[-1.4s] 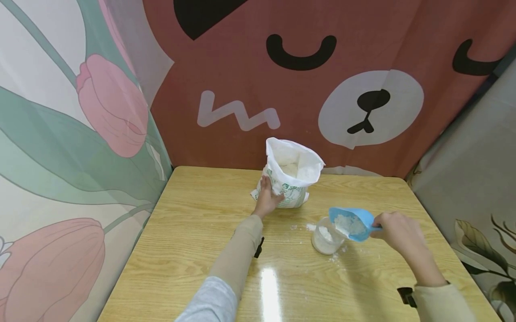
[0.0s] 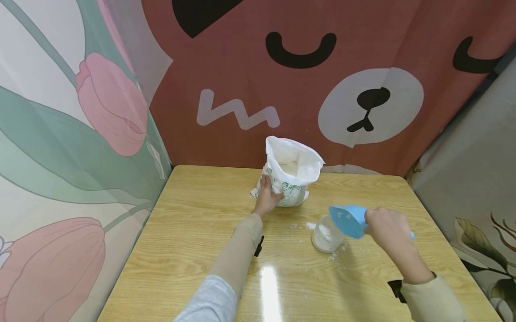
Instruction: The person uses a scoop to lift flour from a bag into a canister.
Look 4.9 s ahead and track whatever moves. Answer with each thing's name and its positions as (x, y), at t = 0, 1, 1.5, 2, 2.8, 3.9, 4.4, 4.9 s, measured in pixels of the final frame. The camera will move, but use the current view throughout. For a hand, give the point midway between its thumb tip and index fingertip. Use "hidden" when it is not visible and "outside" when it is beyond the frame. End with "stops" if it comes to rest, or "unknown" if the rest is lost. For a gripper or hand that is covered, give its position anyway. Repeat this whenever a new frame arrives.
blue plastic scoop: (355, 221) (355, 219) (357, 220) (357, 219) (360, 210) (358, 223) (357, 226) (357, 228)
right hand: (371, 234) (371, 234) (376, 236) (376, 232) (376, 228) (368, 239) (367, 242) (366, 243)

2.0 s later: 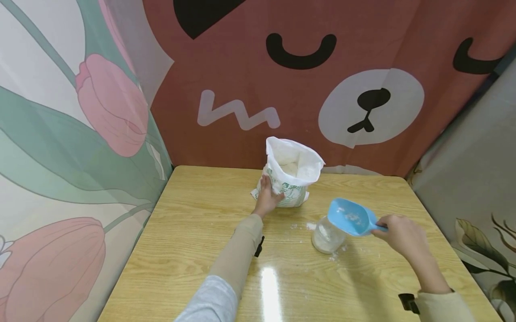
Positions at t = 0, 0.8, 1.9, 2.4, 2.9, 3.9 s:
blue plastic scoop: (357, 220) (361, 211) (358, 224) (357, 227) stops
right hand: (377, 233) (377, 229) (369, 239) (368, 242) stops

